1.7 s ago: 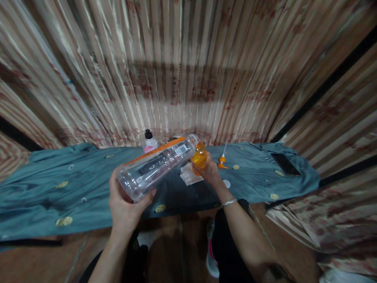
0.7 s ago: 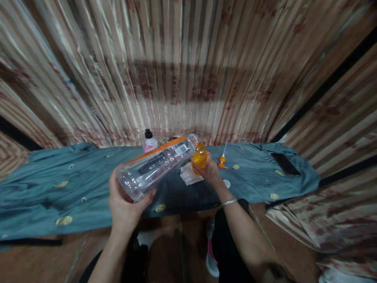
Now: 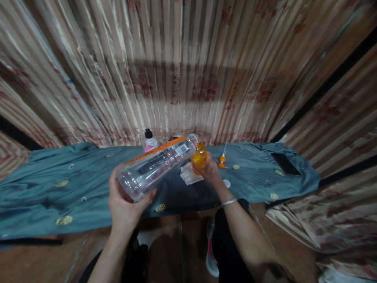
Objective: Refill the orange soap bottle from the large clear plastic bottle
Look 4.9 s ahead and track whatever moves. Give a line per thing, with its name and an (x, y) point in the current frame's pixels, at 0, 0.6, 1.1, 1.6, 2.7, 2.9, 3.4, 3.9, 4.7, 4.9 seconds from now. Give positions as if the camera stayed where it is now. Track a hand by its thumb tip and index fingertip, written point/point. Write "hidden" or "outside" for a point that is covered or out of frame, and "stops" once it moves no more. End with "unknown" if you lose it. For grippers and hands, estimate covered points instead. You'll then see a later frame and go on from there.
left hand: (155, 186)/(125, 166) (156, 186)/(125, 166) (156, 186)/(126, 166) (155, 185)/(126, 166) (154, 186)/(126, 169) (154, 188)/(128, 170) stops

